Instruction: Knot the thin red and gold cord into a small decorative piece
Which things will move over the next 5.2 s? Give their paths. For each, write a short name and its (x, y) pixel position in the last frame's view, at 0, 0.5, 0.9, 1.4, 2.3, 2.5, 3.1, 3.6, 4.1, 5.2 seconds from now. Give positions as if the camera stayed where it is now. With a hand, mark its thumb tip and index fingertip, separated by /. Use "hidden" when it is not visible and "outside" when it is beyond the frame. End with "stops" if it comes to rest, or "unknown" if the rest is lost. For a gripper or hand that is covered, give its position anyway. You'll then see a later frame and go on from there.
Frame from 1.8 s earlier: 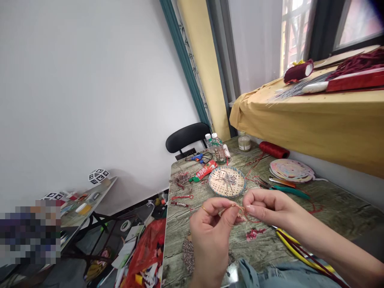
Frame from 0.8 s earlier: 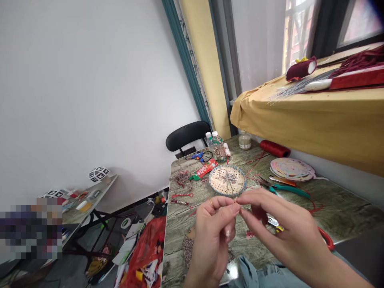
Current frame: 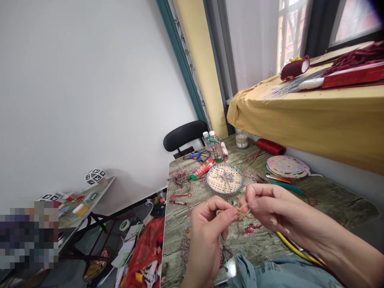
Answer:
thin red and gold cord: (241, 211) (238, 209) (237, 204) (240, 211) (240, 207) (242, 210) (239, 213) (249, 214) (248, 217) (246, 222)
left hand: (237, 206)/(236, 215) (235, 205)/(233, 213) (233, 201)/(234, 206) (238, 207)/(239, 213) (231, 211)/(233, 206) (231, 212)/(244, 214) (235, 205)/(234, 215) (206, 205)/(222, 225) (247, 219)/(251, 215) (242, 222)/(251, 221)
right hand: (245, 201)/(255, 210) (246, 218)/(245, 218) (244, 206)/(230, 201) (241, 208)/(246, 225) (244, 209)/(251, 229) (245, 214)/(252, 233) (241, 214)/(256, 238) (248, 205)/(256, 227) (249, 217)/(255, 236) (249, 225)/(250, 242)

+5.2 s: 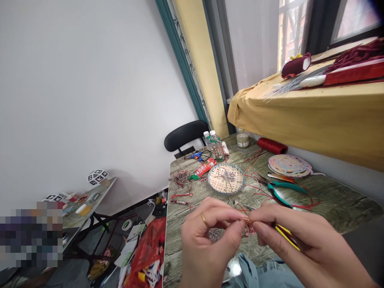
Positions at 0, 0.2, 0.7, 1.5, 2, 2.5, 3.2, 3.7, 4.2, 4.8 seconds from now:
thin red and gold cord: (247, 222) (248, 227) (252, 234) (253, 243) (250, 240) (248, 229) (248, 223) (248, 225) (248, 235) (258, 250)
left hand: (242, 221)/(252, 221) (240, 222)/(249, 222) (249, 229)/(256, 226) (251, 245)/(257, 240) (250, 243)/(260, 238) (245, 231)/(249, 237) (249, 222)/(256, 232) (249, 227)/(253, 223) (241, 231)/(249, 228) (256, 244)/(257, 242)
right hand: (250, 224)/(251, 242) (248, 210)/(248, 234) (242, 234)/(246, 241) (254, 227)/(258, 234) (242, 227)/(252, 254) (251, 221)/(257, 238) (244, 224)/(244, 228) (248, 226)/(253, 244) (250, 213)/(249, 227) (248, 246)/(258, 255)

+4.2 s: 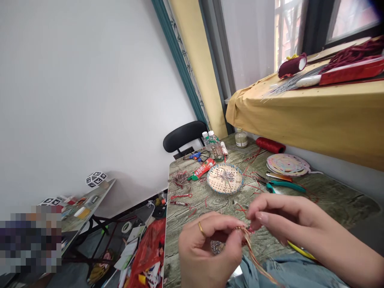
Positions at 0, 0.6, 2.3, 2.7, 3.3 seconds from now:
thin red and gold cord: (246, 235) (256, 251) (246, 233) (243, 227) (248, 227)
left hand: (239, 231)/(247, 228) (254, 244)/(255, 243) (235, 230)/(245, 233) (227, 225)/(242, 221) (240, 229)/(247, 226)
right hand: (248, 213)/(248, 227) (247, 247)/(256, 255) (262, 235)/(257, 250) (240, 228)/(249, 252) (244, 230)/(252, 241)

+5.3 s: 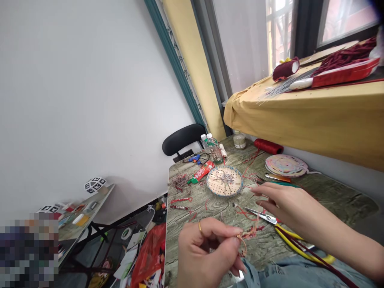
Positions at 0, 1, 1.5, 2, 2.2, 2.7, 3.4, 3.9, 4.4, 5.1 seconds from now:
thin red and gold cord: (245, 237) (242, 231) (239, 225) (242, 227) (243, 219) (241, 221) (251, 241) (255, 252) (254, 249) (246, 242)
left hand: (246, 241)/(241, 238) (232, 231)/(242, 235) (228, 222)/(233, 223) (245, 224)/(252, 246) (245, 220)/(253, 234) (246, 223)/(241, 222) (246, 235)/(246, 235) (251, 244)/(255, 239) (246, 244)/(254, 242) (242, 251)/(239, 230)
right hand: (258, 200)/(248, 203) (249, 225)/(252, 244) (250, 222)/(245, 237) (251, 223)/(250, 244) (252, 222)/(251, 241) (244, 226)/(242, 239) (243, 231)/(239, 242) (244, 244)/(254, 254) (246, 224)/(246, 250) (251, 215)/(267, 238)

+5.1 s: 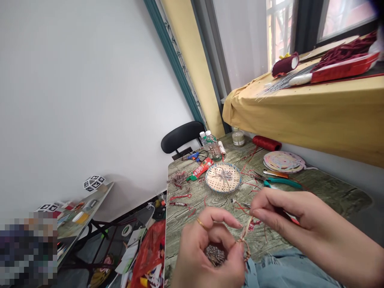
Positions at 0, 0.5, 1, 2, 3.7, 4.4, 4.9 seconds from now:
left hand: (240, 244)/(238, 224) (236, 231)/(243, 231) (239, 236)/(248, 231) (246, 218)/(245, 240) (253, 232)/(244, 234) (247, 226)/(241, 230) (251, 228)/(242, 227)
right hand: (250, 209)/(264, 231) (243, 207)/(247, 225) (241, 228)/(260, 254) (243, 231)/(255, 246) (262, 254)/(248, 255) unknown

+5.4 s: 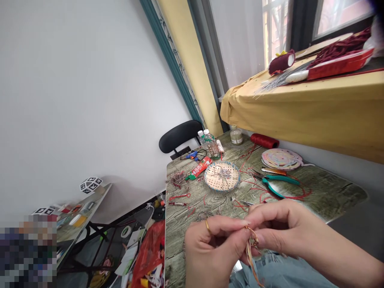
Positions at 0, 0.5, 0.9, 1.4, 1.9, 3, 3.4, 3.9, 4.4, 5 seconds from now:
thin red and gold cord: (251, 237) (251, 233) (248, 231) (246, 234) (248, 235) (249, 232) (248, 227) (248, 230) (249, 236) (246, 233)
left hand: (260, 228)/(248, 228) (257, 229)/(248, 228) (247, 228)/(246, 229) (243, 230)/(244, 230) (234, 232)/(244, 229) (251, 231)/(233, 228) (244, 221)/(237, 213) (243, 229)/(241, 228) (250, 236)/(245, 238) (249, 225)/(231, 214)
right hand: (245, 236)/(244, 247) (258, 208)/(244, 204) (243, 226)/(251, 247) (245, 215)/(237, 236) (246, 227)/(255, 251) (241, 229)/(255, 243) (247, 227)/(258, 241) (242, 226)/(252, 241) (242, 234)/(259, 252) (242, 227)/(251, 250)

